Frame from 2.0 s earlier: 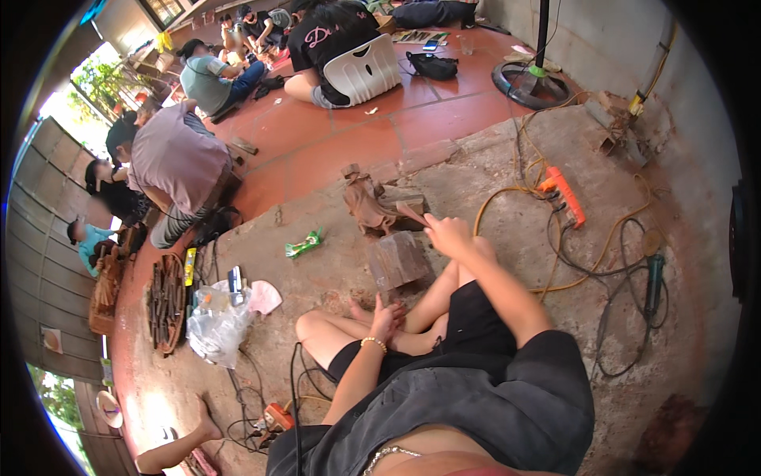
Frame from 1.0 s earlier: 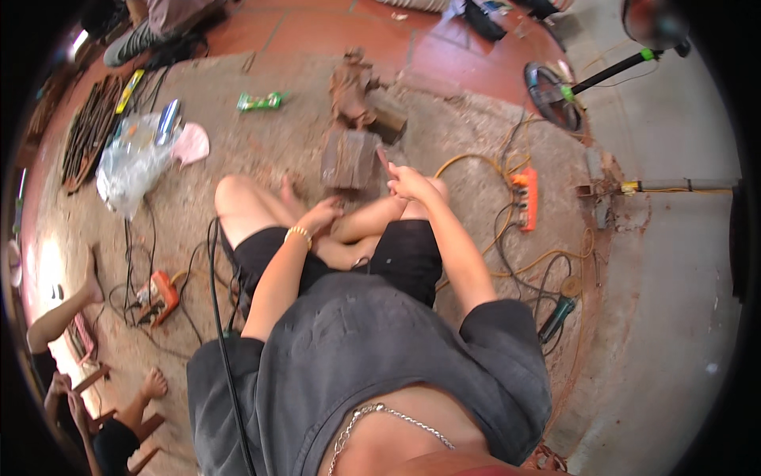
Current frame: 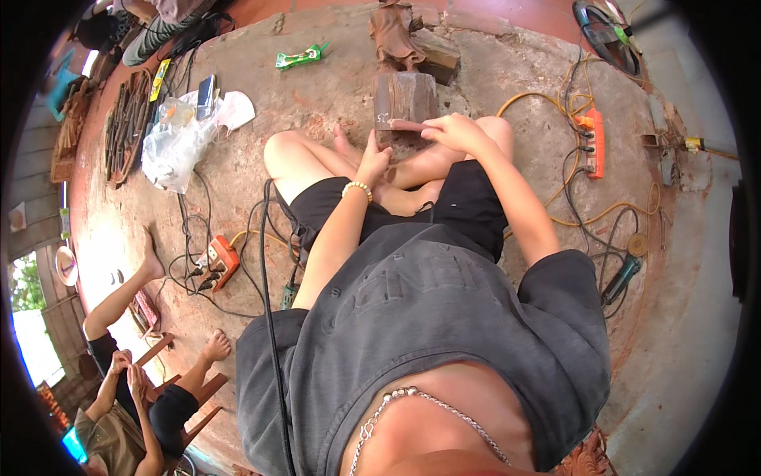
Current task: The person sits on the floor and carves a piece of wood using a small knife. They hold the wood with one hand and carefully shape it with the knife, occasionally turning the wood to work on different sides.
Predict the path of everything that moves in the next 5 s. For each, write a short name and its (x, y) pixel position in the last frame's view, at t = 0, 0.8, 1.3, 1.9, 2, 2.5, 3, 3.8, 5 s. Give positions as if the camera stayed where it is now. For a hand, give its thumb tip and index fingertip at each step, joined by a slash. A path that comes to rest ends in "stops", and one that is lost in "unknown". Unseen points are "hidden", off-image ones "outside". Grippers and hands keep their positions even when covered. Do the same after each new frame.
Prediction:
reddish-brown wooden stick tool: (410, 126) (442, 66) (421, 87) (424, 77) (417, 89) (440, 84) (457, 77) (419, 101) (399, 113)
left hand: (392, 148)/(373, 129) (391, 151)/(372, 130) (391, 150)/(370, 130) (390, 146)/(374, 126) (390, 146)/(375, 126) (394, 145)/(377, 125) (394, 142)/(377, 124) (398, 145)/(378, 126) (406, 140)/(390, 119)
right hand: (429, 134)/(425, 116) (452, 52)/(440, 59) (421, 88)/(440, 98) (423, 84)/(440, 95) (423, 95)/(439, 99) (437, 97)/(455, 99) (456, 83)/(467, 100) (413, 101)/(436, 98) (399, 104)/(424, 99)

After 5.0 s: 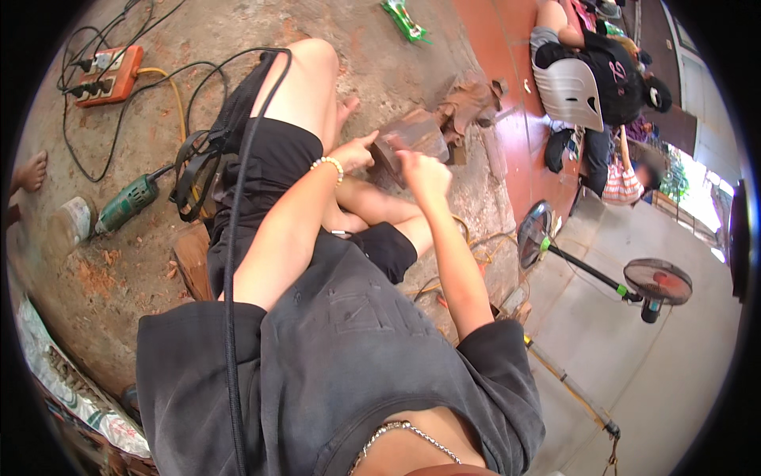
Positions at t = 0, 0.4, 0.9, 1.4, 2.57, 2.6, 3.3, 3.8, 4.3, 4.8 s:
reddish-brown wooden stick tool: (400, 148) (400, 142) (417, 134) (431, 144) (403, 166) (402, 164) (415, 164) (393, 169) (417, 170) (445, 291)
left hand: (372, 163)/(377, 133) (372, 163)/(378, 132) (373, 163)/(377, 133) (370, 158)/(376, 127) (387, 160)/(371, 124) (384, 158)/(367, 127) (378, 156)/(372, 136) (376, 157)/(355, 124) (377, 160)/(356, 122) (377, 163)/(362, 124)
right hand: (412, 146)/(424, 162) (410, 143)/(428, 157) (412, 141)/(431, 154) (420, 149)/(428, 163) (396, 183)/(413, 173) (394, 184)/(410, 173) (412, 177)/(420, 167) (404, 186)/(409, 176) (414, 176)/(415, 174) (437, 295)/(424, 296)

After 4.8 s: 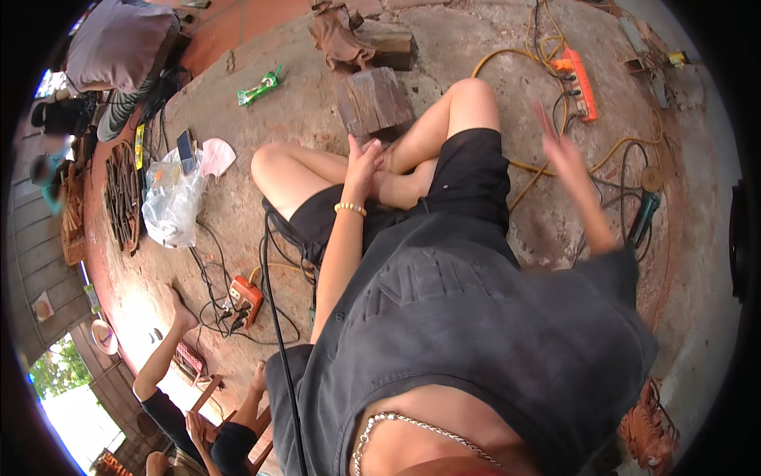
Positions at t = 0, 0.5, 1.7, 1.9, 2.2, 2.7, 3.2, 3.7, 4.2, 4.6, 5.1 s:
reddish-brown wooden stick tool: (546, 124) (426, 113) (408, 106) (399, 115) (369, 140) (338, 112) (350, 112) (360, 112) (348, 122) (359, 142) (352, 137)
left hand: (375, 141)/(347, 137) (379, 140)/(347, 135) (384, 140)/(350, 136) (383, 141)/(348, 138) (376, 136)/(358, 131) (346, 116)/(335, 114) (357, 124)/(345, 119) (365, 130)/(350, 113) (359, 132)/(354, 139) (366, 144)/(370, 153) (361, 141)/(362, 150)
right hand: (542, 138)/(541, 149) (439, 131)/(442, 119) (411, 120)/(421, 125) (407, 127)/(417, 128) (385, 156)/(384, 143) (447, 105)/(460, 87) (463, 105)/(485, 87) (384, 132)/(399, 91) stops

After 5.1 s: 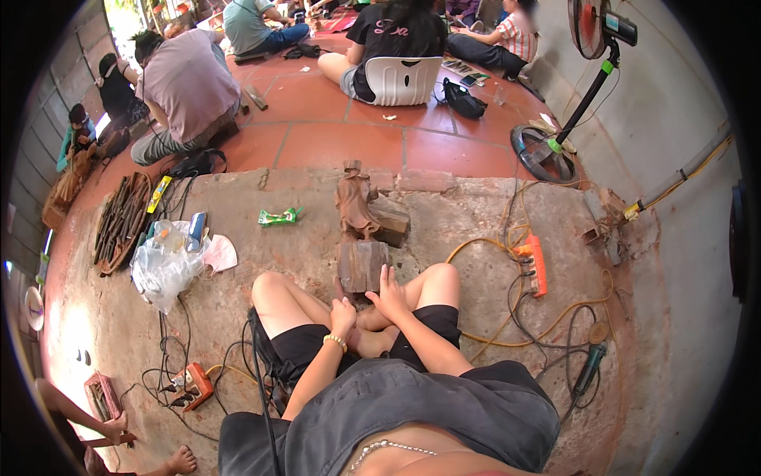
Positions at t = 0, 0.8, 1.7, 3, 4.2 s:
left hand: (346, 295)/(344, 303) (348, 299)/(343, 297) (362, 301)/(365, 310) (357, 301)/(356, 309) (355, 297)/(348, 303)

